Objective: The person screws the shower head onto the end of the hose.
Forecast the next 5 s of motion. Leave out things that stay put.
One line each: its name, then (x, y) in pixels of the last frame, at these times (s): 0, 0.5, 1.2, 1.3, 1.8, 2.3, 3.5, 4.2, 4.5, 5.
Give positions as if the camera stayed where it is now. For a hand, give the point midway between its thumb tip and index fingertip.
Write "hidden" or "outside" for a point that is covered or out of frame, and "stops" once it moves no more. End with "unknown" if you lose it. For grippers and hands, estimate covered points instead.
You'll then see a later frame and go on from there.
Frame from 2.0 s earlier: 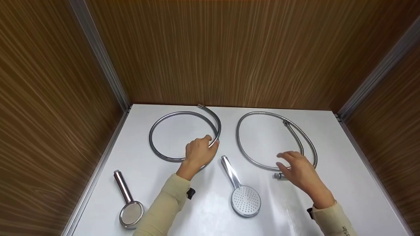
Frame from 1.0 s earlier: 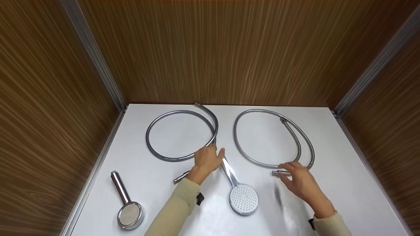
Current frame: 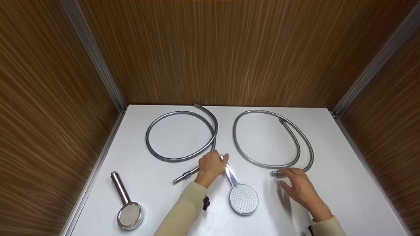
chrome shower head with white face: (241, 193) (241, 193) (241, 193) (241, 193) (240, 193) (238, 193) (232, 198) (213, 178) (214, 176) (215, 174)
left hand: (226, 156) (227, 157) (227, 160) (228, 160) (231, 161) (234, 162) (242, 167) (252, 163) (253, 164) (258, 165)
right hand: (283, 175) (283, 175) (283, 176) (283, 176) (282, 174) (281, 172) (281, 173) (280, 169) stops

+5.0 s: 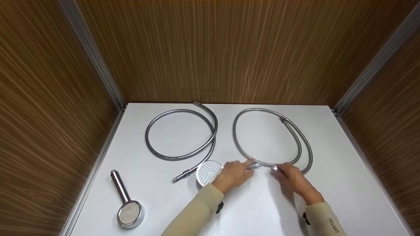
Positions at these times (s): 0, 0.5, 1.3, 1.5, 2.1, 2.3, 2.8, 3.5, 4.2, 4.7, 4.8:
chrome shower head with white face: (215, 172) (221, 172) stops
left hand: (258, 163) (265, 169) (265, 174) stops

